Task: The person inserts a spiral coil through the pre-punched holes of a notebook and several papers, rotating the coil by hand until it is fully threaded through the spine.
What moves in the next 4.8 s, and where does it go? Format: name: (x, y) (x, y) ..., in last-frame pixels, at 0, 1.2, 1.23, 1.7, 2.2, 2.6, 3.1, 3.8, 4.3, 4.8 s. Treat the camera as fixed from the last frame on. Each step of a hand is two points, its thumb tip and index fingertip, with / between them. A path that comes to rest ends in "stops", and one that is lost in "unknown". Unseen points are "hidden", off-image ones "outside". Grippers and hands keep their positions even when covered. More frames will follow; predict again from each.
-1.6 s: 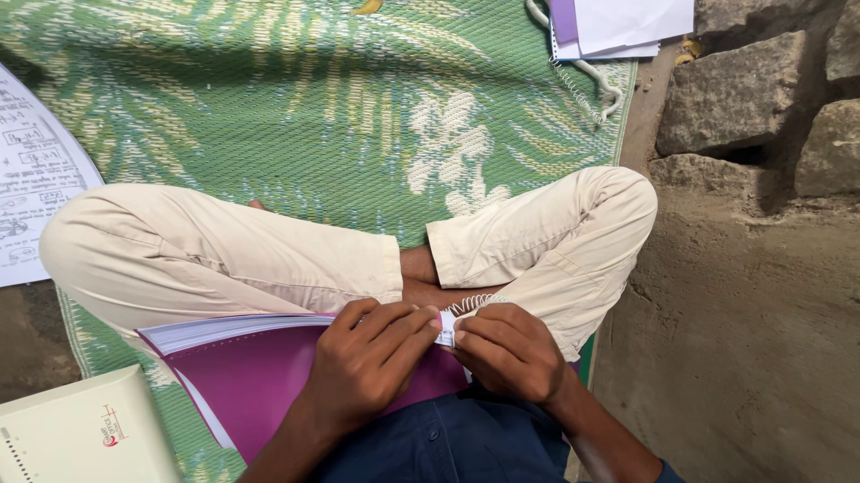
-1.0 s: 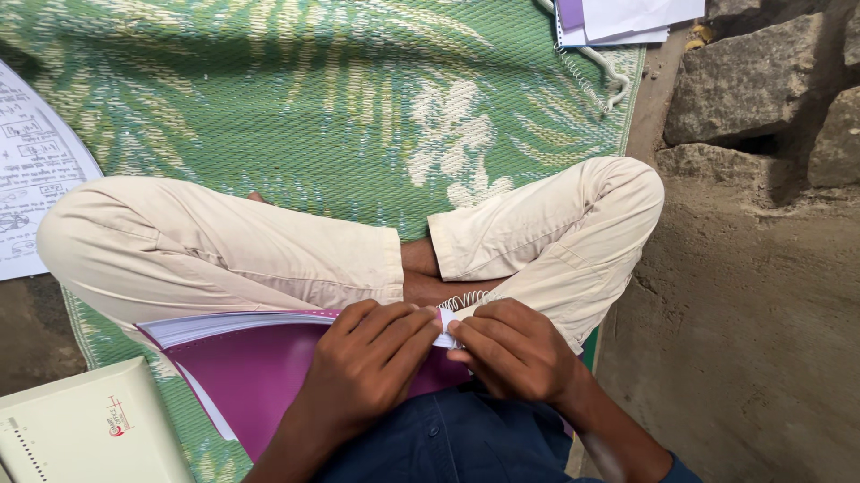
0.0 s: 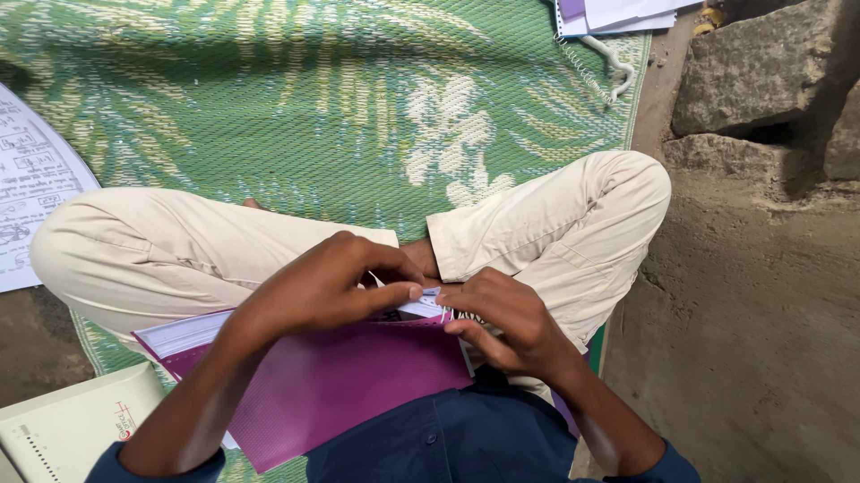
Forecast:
white spiral binding coil: (470, 315) (483, 309) (481, 309) (473, 301) (482, 315) (482, 295) (474, 291) (474, 301) (461, 317) (461, 306)
left hand: (413, 294)/(416, 285) (423, 332)/(434, 277) (423, 332)/(434, 278) (423, 332)/(433, 314) (427, 316)/(424, 309) (427, 317)/(414, 308) (425, 311)/(409, 303) (427, 322)/(424, 296) (420, 310)/(428, 299) (429, 334)/(435, 296)
right hand: (444, 331)/(443, 302) (463, 359)/(462, 328) (463, 357)/(461, 328) (464, 341)/(459, 322) (466, 341)/(462, 301) (462, 324)/(456, 282) (450, 315)/(451, 277) (451, 326)/(447, 287) (458, 330)/(446, 299) (459, 320)/(444, 291)

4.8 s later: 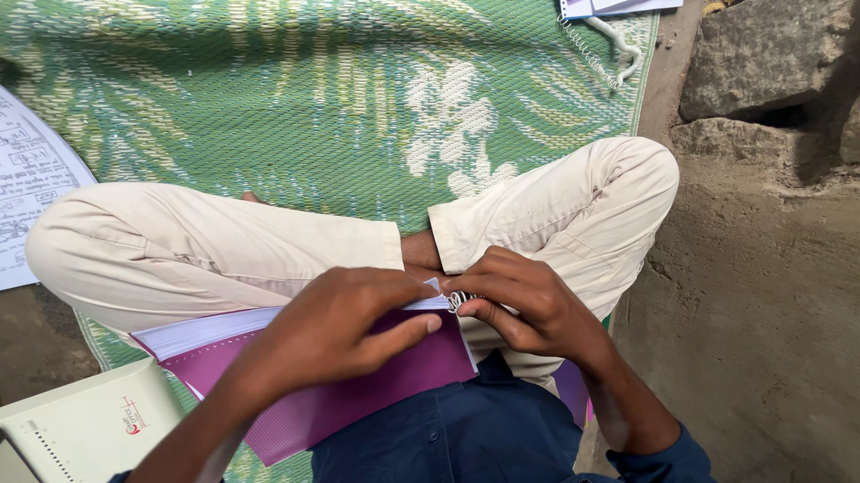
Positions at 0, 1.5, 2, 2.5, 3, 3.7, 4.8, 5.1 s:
purple-covered stack of punched papers: (325, 377) (326, 377) (302, 375) (292, 382) (308, 379) (333, 377) (331, 373) (328, 368)
white spiral binding coil: (464, 299) (480, 296) (462, 307) (473, 285) (489, 284) (444, 310) (470, 283) (483, 291)
left hand: (430, 328)/(437, 289) (424, 320)/(440, 283) (403, 329)/(428, 295) (421, 347)/(429, 318) (425, 342)/(423, 316) (414, 292)/(409, 308) (414, 294)/(400, 285) (408, 296)/(396, 271)
right hand: (462, 314)/(446, 284) (449, 305)/(443, 281) (451, 321)/(455, 294) (454, 347)/(462, 322) (453, 351)/(442, 329) (441, 318)/(440, 296) (435, 293)/(444, 266) (468, 255)/(461, 250)

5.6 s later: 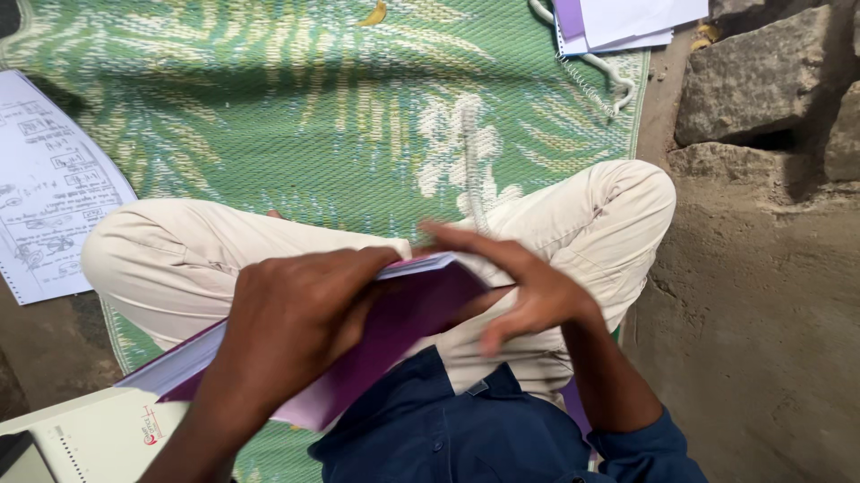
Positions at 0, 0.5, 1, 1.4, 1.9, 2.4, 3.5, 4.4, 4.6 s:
purple-covered stack of punched papers: (343, 342) (422, 147) (391, 53) (404, 67) (401, 64) (415, 101) (433, 92) (462, 77) (431, 108)
left hand: (391, 296)/(397, 264) (278, 175)/(228, 39) (334, 85)/(319, 63) (348, 90)/(333, 64) (344, 94)/(331, 67) (360, 72)/(377, 60) (407, 120)/(396, 88) (401, 111)/(403, 88) (396, 102)/(424, 75)
right hand: (476, 328)/(441, 222) (548, 157)/(548, 144) (484, 87)/(493, 64) (462, 92)/(467, 67) (462, 93)/(475, 47) (468, 94)/(450, 52) (456, 121)/(462, 91) (509, 107)/outside (532, 117)/(514, 67)

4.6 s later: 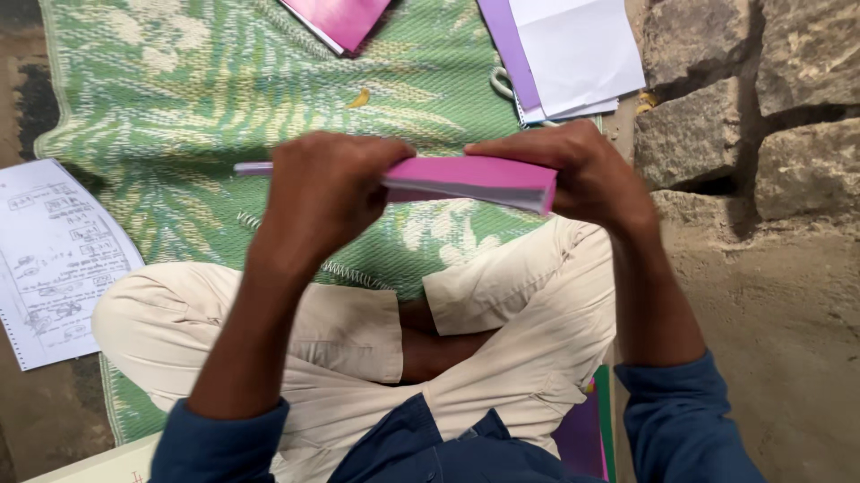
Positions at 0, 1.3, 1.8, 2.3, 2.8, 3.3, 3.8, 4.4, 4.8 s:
purple-covered stack of punched papers: (410, 178) (420, 148) (417, 195) (281, 328) (303, 379) (317, 410) (320, 394) (309, 396) (307, 394)
white spiral binding coil: (322, 264) (322, 264) (322, 264) (322, 264) (322, 264) (322, 264) (322, 264) (327, 258) (423, 199)
left hand: (381, 174)/(403, 153) (371, 163)/(365, 148) (366, 203)/(354, 181) (242, 370)/(216, 342) (226, 412)/(232, 383) (307, 345)/(288, 298) (364, 320)/(356, 313) (367, 318)/(357, 313) (388, 311)/(385, 302)
right hand: (492, 183)/(474, 146) (476, 158)/(474, 143) (497, 200)/(497, 168) (421, 276)/(413, 287) (412, 360)/(393, 350) (366, 376)/(385, 372) (370, 360)/(382, 360) (254, 220)/(266, 206) (416, 181)/(400, 166)

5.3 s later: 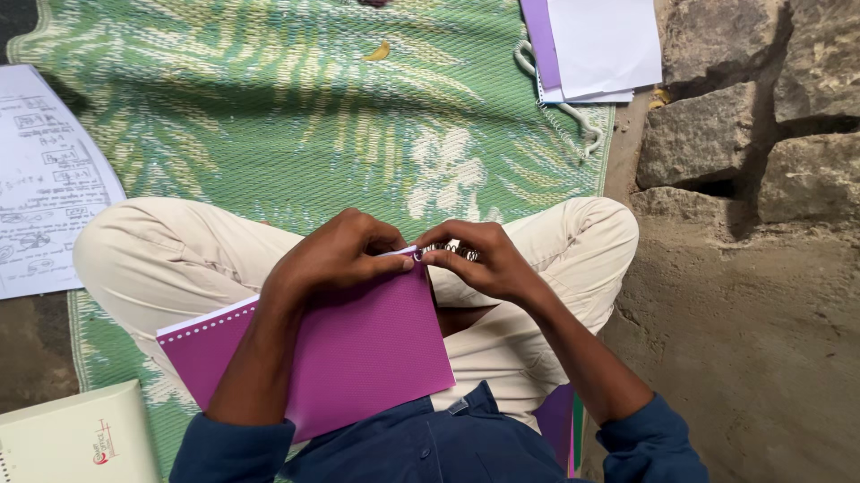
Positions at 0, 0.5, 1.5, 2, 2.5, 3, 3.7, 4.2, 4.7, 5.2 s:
purple-covered stack of punched papers: (322, 349) (324, 349) (310, 359) (312, 363) (312, 365) (312, 366) (321, 360) (325, 355) (318, 353) (318, 349)
white spiral binding coil: (464, 251) (461, 245) (473, 250) (463, 247) (482, 245) (470, 246) (474, 254) (453, 244) (436, 239) (444, 241)
left hand: (406, 267)/(401, 257) (409, 270)/(409, 258) (421, 298)/(421, 277) (420, 310)/(421, 287) (419, 307)/(420, 285) (423, 308)/(424, 279) (417, 296)/(422, 275) (405, 276)/(394, 258) stops
right hand: (427, 258)/(421, 245) (424, 251)/(424, 240) (440, 298)/(437, 273) (432, 310)/(439, 286) (438, 306)/(441, 288) (435, 301)/(433, 280) (440, 303)/(431, 273) (425, 271)/(416, 245) (415, 265)/(407, 244) (413, 260)/(406, 245)

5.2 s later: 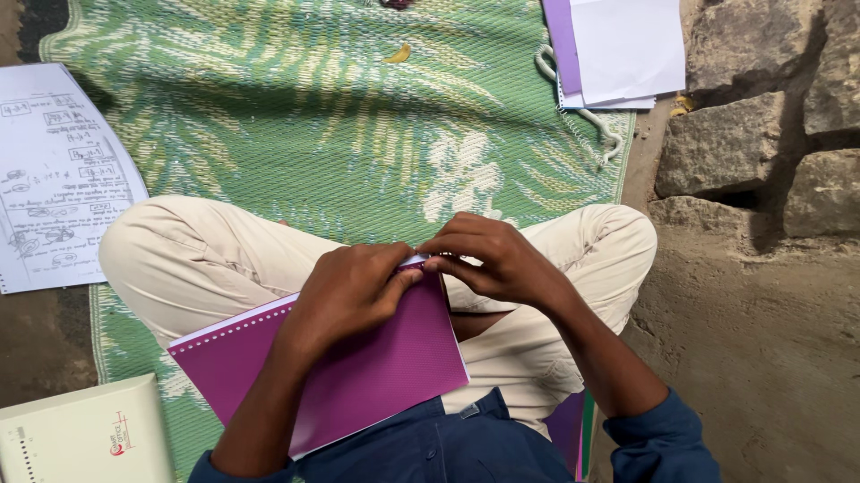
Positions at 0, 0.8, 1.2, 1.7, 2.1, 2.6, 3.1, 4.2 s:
left hand: (418, 276)/(404, 265) (411, 276)/(410, 257) (410, 275)/(407, 254) (410, 279)/(408, 256) (413, 280)/(405, 256) (416, 287)/(406, 259) (413, 275)/(407, 263) (402, 295)/(402, 269)

